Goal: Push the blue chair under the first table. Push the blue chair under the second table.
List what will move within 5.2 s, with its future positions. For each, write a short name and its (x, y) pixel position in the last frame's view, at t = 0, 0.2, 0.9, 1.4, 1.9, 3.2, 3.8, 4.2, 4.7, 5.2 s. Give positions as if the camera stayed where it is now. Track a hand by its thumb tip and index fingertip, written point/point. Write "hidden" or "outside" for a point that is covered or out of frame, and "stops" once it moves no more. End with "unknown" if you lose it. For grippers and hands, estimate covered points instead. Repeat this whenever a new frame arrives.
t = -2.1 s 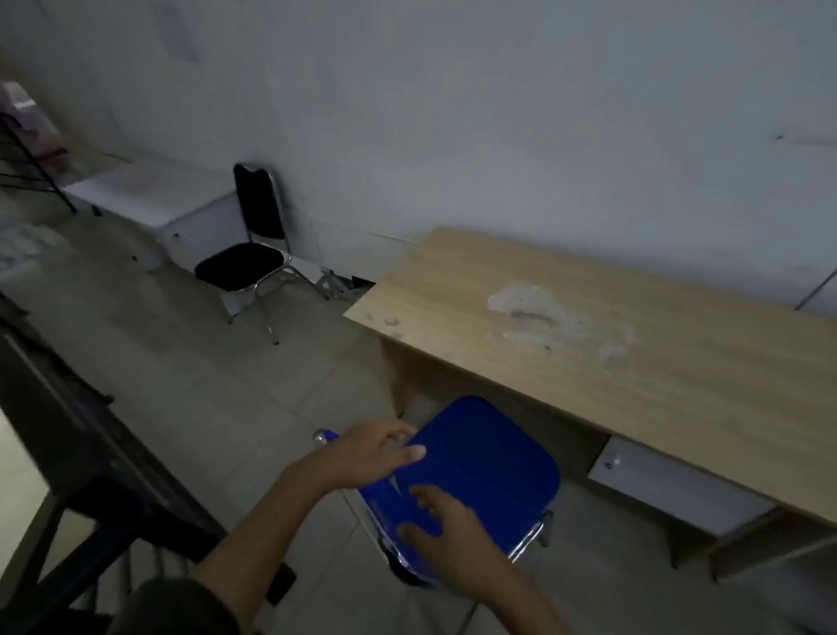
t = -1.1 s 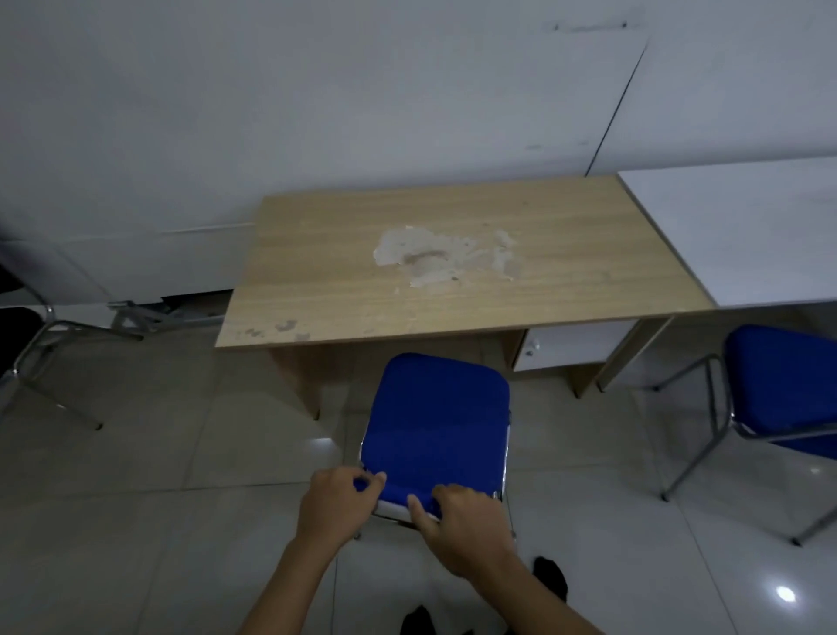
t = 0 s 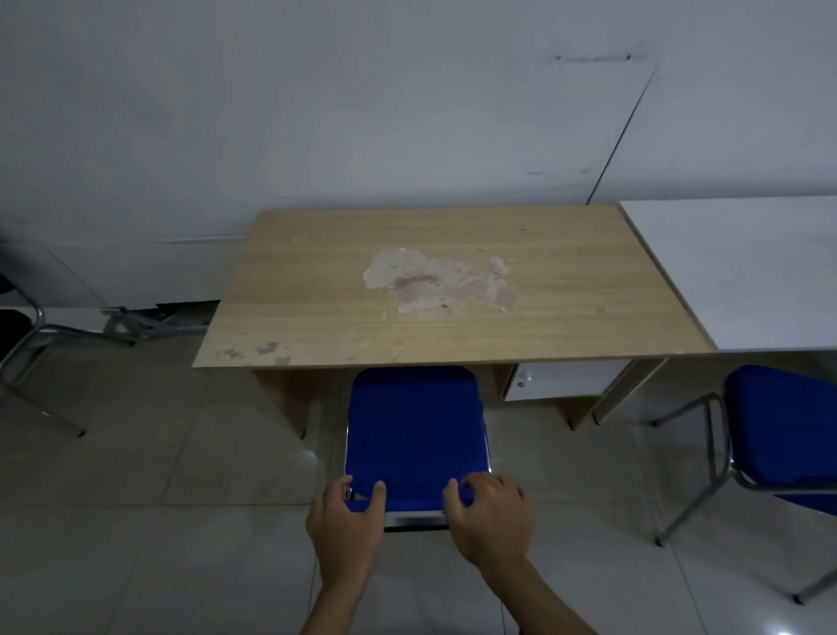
blue chair with chrome frame: (415, 445) (411, 432) (402, 388) (386, 380) (414, 374) hidden hidden (500, 391) stops
blue chair with chrome frame: (787, 439) (787, 439) (787, 439) (787, 439) (787, 439) outside outside outside outside outside
left hand: (381, 481)/(357, 481) (376, 465)/(355, 463) (366, 376)/(350, 377) (357, 353)/(353, 358) (436, 354)/(429, 370) outside outside outside outside outside
right hand: (452, 483)/(461, 505) (448, 465)/(457, 488) (432, 372)/(441, 393) (423, 348)/(428, 364) (463, 358)/(465, 371) outside outside outside outside outside

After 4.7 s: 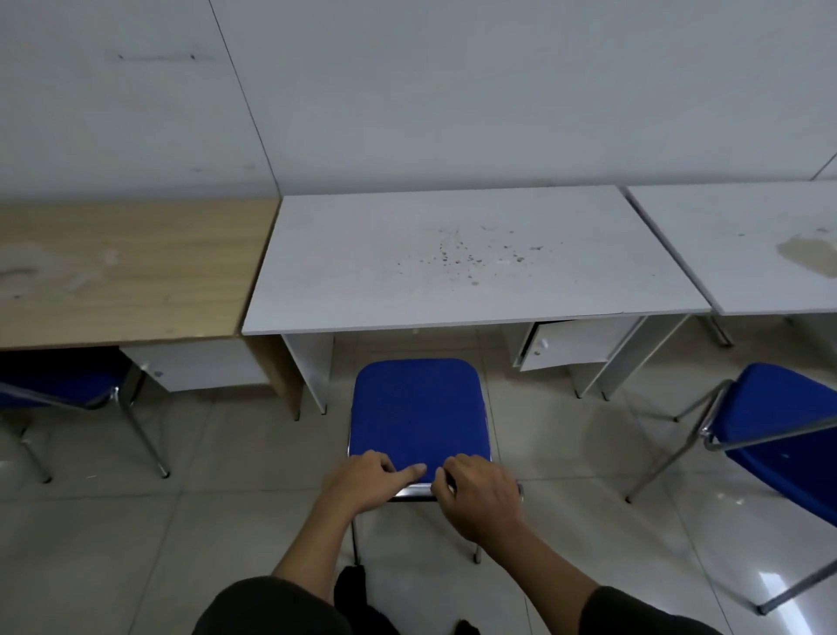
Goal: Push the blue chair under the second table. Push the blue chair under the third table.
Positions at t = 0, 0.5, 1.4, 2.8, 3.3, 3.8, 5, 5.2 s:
blue chair with chrome frame: (418, 422) (422, 416) (414, 371) (364, 367) (463, 357) stops
blue chair with chrome frame: (789, 429) (789, 429) (789, 429) (789, 429) (789, 429) (815, 437) (809, 423) (806, 417)
left hand: (425, 464)/(394, 485) (438, 458)/(399, 466) (423, 348)/(394, 360) (501, 314)/(488, 316) (746, 366)/(729, 360) outside outside outside
right hand: (442, 471)/(454, 491) (447, 461)/(458, 475) (433, 353)/(441, 364) (512, 307)/(516, 320) (739, 368)/(734, 372) outside outside outside

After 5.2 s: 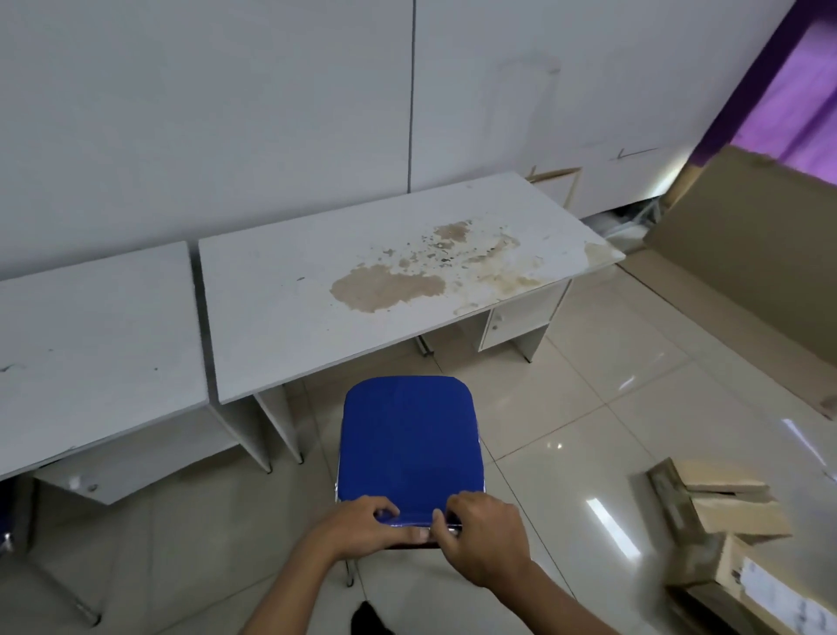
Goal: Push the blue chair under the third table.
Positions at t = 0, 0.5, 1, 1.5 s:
blue chair with chrome frame: (411, 452) (400, 421) (395, 399) (390, 386)
left hand: (432, 528)/(403, 514) (453, 449)/(416, 458) (437, 377)/(402, 400) (420, 332)/(388, 357)
right hand: (433, 511)/(450, 528) (449, 442)/(467, 451) (436, 379)/(451, 387) (422, 343)/(437, 347)

